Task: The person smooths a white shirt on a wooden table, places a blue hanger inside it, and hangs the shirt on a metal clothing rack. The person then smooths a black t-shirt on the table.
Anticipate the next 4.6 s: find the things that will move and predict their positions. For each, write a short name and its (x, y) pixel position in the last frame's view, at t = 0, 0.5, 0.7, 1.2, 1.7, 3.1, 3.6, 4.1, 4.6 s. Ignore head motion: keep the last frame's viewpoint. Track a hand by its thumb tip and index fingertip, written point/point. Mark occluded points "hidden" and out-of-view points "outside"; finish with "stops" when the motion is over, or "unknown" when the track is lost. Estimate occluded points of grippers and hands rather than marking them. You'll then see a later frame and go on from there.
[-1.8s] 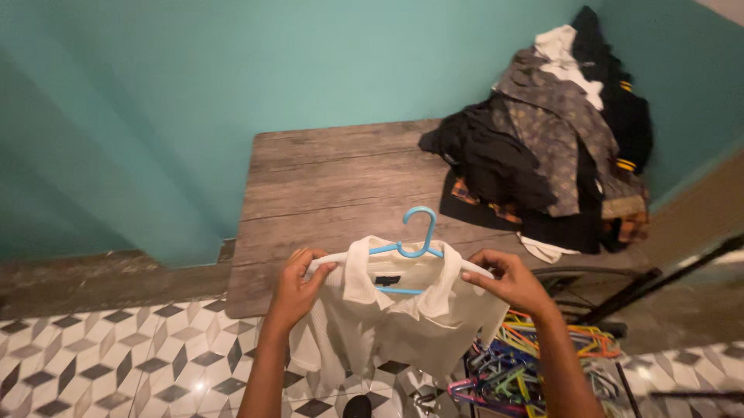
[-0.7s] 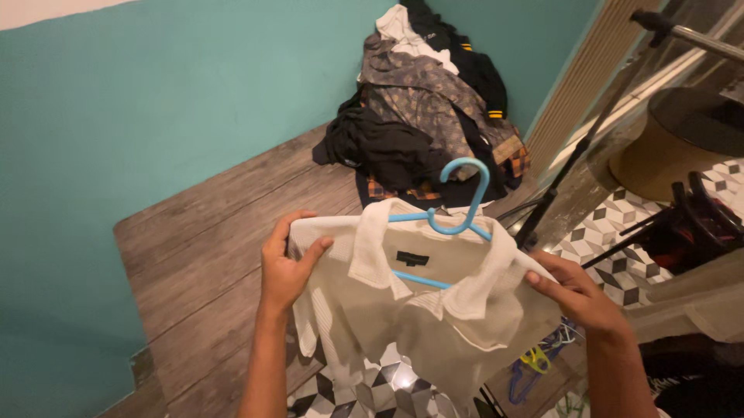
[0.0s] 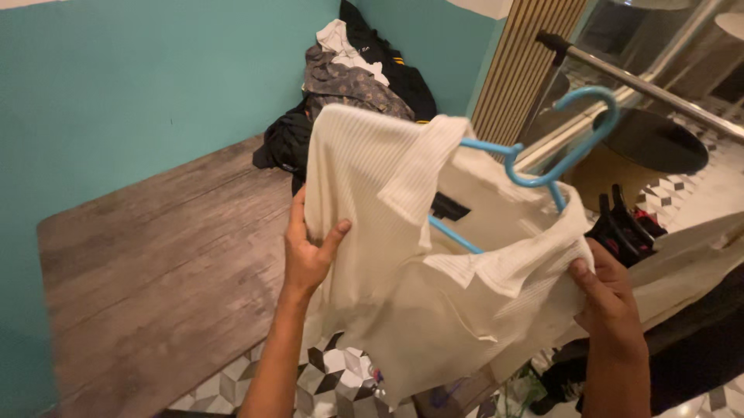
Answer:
white collared shirt: (436, 284) (576, 209) (611, 195) (676, 212) (627, 254) (637, 239) (656, 245) (672, 244) (678, 234)
light blue plastic hanger: (525, 172) outside (721, 126) outside (708, 126) outside outside outside outside
left hand: (348, 221)/(318, 182) (496, 222)/(449, 177) (529, 207)/(484, 165) (601, 206)/(572, 159) (648, 207)/(625, 190) (683, 199)/(685, 197) (709, 198)/(711, 196) (732, 194)/(733, 191) (742, 188)/(740, 191)
right hand: (576, 262)/(561, 240) outside outside outside (688, 208)/(683, 215) (709, 188)/(704, 179) (734, 187)/(726, 180) outside outside

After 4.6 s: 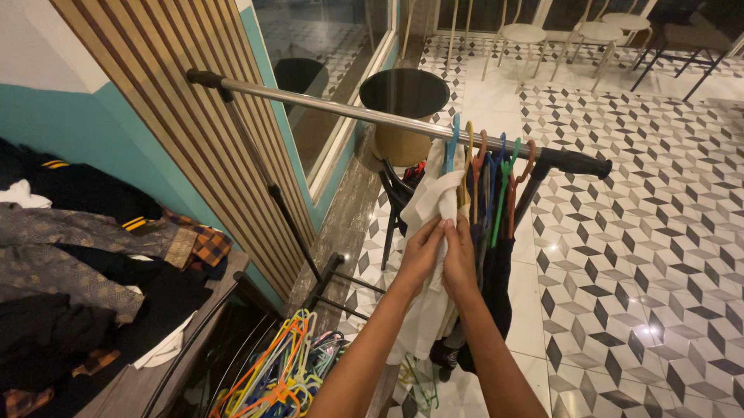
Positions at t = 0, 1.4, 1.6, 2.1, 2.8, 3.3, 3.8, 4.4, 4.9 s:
white collared shirt: (432, 238) (419, 246) (421, 252) (424, 267) (438, 283) stops
light blue plastic hanger: (452, 145) (433, 188) (433, 188) (433, 188) (433, 188) (433, 188) (433, 188) hidden hidden
left hand: (442, 225)/(447, 217) (413, 287)/(416, 273) (411, 301)/(414, 284) (392, 338)/(397, 327) (313, 413)/(314, 393) outside outside outside outside
right hand: (451, 221)/(445, 208) (418, 306)/(426, 283) (415, 317)/(419, 296) (392, 346)/(396, 336) (331, 409)/(341, 397) outside outside outside outside

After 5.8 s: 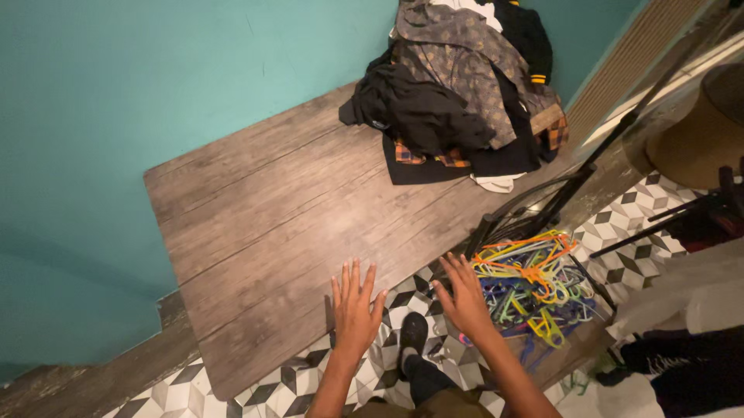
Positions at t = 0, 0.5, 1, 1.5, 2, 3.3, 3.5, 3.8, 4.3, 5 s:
black printed t-shirt: (421, 113) (421, 113) (421, 113) (417, 104) (407, 153) (391, 177) (393, 181) (388, 177) (382, 160) (361, 188)
crumpled black garment: hidden hidden hidden hidden (420, 121) (435, 137) (427, 143) (426, 148) (467, 124) (458, 104)
left hand: (384, 292)/(373, 263) (371, 223)/(360, 198) (383, 167)/(372, 146) (391, 147)/(379, 129) (366, 168)/(361, 173) (342, 197)/(340, 198) (360, 189)/(359, 192) (358, 186)/(352, 191) (315, 187)/(311, 192) (268, 202)/(269, 209)
right hand: (436, 284)/(443, 259) (414, 225)/(419, 206) (415, 160)/(419, 142) (420, 114)/(424, 100) (395, 176)/(392, 180) (448, 123)/(469, 111) (401, 166)/(411, 137) (424, 150)/(429, 146) (478, 93)/(491, 91) (483, 73)/(505, 68)

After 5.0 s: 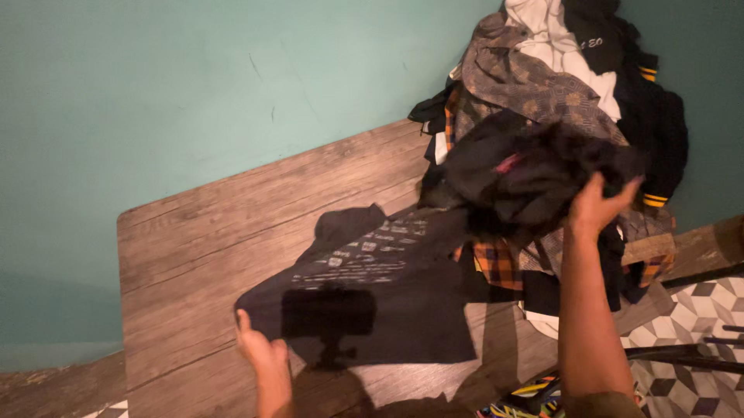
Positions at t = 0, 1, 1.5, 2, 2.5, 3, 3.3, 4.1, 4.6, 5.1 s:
black printed t-shirt: (372, 284) (366, 301) (347, 351) (326, 400) (321, 393) (347, 341) (334, 349) (309, 383) (305, 417) outside
crumpled black garment: (535, 174) (471, 205) (471, 205) (471, 205) (471, 205) (462, 201) (472, 198) (459, 225) stops
left hand: (242, 307)/(248, 301) (312, 355)/(297, 345) outside/(254, 415) outside (368, 395)/(348, 362) (396, 308)/(397, 283) (347, 322)/(349, 304) (348, 399)/(323, 376) outside outside
right hand: (589, 173)/(627, 170) (408, 326)/(420, 307) (406, 398)/(412, 396) outside (421, 335)/(451, 304) (446, 247)/(457, 216) (485, 216)/(500, 194) (373, 383)/(379, 347) outside outside

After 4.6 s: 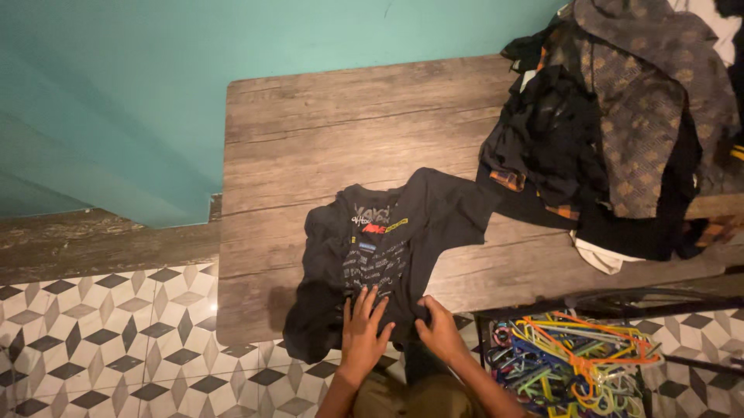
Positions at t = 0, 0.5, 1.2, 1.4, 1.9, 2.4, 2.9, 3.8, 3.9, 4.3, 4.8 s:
black printed t-shirt: (374, 258) (369, 260) (372, 260) (375, 258) (375, 254) (371, 259) (378, 245) (383, 233) (396, 245) (380, 266) (391, 175)
left hand: (393, 325)/(385, 299) (426, 329)/(390, 284) (368, 264)/(376, 250) (356, 260)/(363, 239) (390, 290)/(392, 299) (371, 285)/(384, 278) (291, 192)/(330, 177) (250, 207)/(254, 190) (282, 243)/(286, 225) (289, 288)/(307, 285) outside
right hand: (419, 321)/(421, 306) (417, 291)/(408, 279) (401, 281)/(394, 256) (384, 299)/(393, 258) (391, 308)/(390, 294) (386, 329)/(402, 295) (429, 278)/(446, 248) (526, 227)/(523, 213) (521, 231)/(519, 218) (545, 271)/(529, 254) (660, 122)/(643, 102)

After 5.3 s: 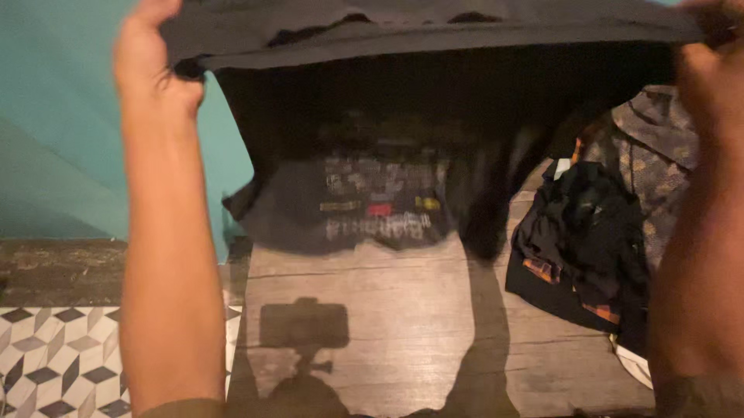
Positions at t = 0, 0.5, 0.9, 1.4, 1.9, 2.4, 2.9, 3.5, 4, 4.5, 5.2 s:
black printed t-shirt: (384, 128) (400, 206) (401, 252) (398, 264) (397, 274) (397, 278) (400, 278) (399, 275) (399, 275) (399, 273) (399, 297)
left hand: outside (261, 259)/(235, 235) (300, 340)/(284, 332) (278, 356)/(264, 344) (311, 385)/(304, 371) (297, 386)/(296, 383) (291, 393)/(291, 385) (298, 399)/(292, 382) (289, 386)/(284, 384) (272, 372)/(265, 364) outside/(256, 413)
right hand: (676, 61)/(671, 31) (595, 263)/(570, 230) (525, 346)/(520, 329) (535, 361)/(534, 348) (490, 378)/(500, 367) (479, 381)/(491, 369) (503, 375)/(508, 370) (515, 381)/(521, 367) (528, 378)/(537, 370) (530, 351)/(539, 353) (544, 403)/(552, 399)

